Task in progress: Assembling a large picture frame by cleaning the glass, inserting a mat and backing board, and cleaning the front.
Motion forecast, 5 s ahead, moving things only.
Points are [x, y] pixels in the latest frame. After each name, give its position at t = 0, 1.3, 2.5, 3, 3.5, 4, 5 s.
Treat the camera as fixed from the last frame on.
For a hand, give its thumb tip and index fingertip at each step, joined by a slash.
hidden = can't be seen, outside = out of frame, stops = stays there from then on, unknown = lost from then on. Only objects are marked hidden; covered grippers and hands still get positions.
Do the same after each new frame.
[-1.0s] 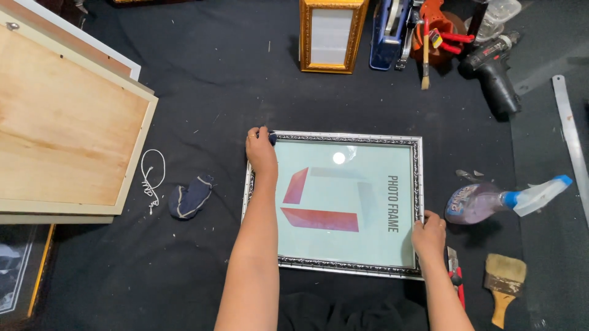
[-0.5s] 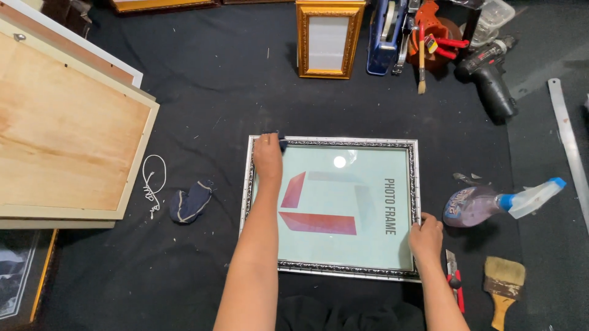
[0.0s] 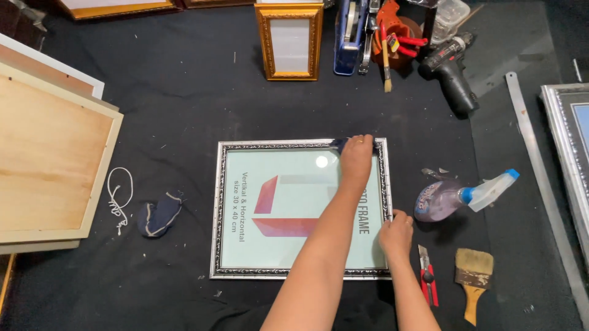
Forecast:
dark blue wiping cloth: [341, 144] [379, 254] [220, 278] [199, 241] [286, 177] [253, 258] [424, 271]
left hand: [366, 139]/[367, 143] [251, 260]/[238, 237] [193, 238]/[207, 237] [202, 229]/[216, 230] [228, 236]/[215, 230] [231, 243]/[214, 240] [231, 226]/[214, 218]
right hand: [388, 223]/[394, 214] [384, 254]/[396, 245] [215, 288]/[215, 285] [212, 235]/[208, 232] [300, 175]/[291, 168] [270, 252]/[256, 245] [380, 213]/[398, 213]

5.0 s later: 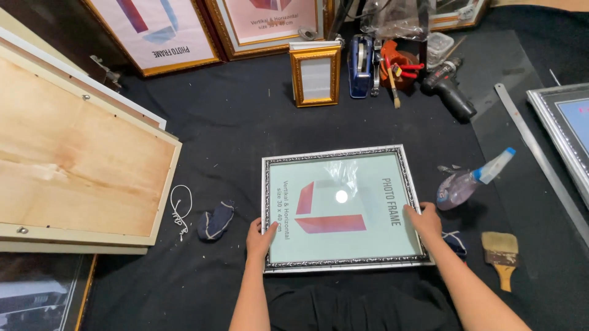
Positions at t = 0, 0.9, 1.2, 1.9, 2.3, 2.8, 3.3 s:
silver ornate picture frame: [342, 208] [340, 200] [348, 201] [343, 211] [343, 227] [346, 228] [349, 228]
left hand: [279, 221]/[262, 219] [266, 216]/[268, 226] [261, 207]/[265, 209] [251, 211]/[238, 207] [241, 222]/[249, 231] [264, 250]/[259, 252] [272, 256]/[267, 246]
right hand: [406, 203]/[422, 205] [405, 195]/[415, 206] [417, 199]/[424, 206] [422, 209]/[419, 200] [417, 216]/[407, 196] [435, 214]/[427, 210] [424, 233]/[433, 227]

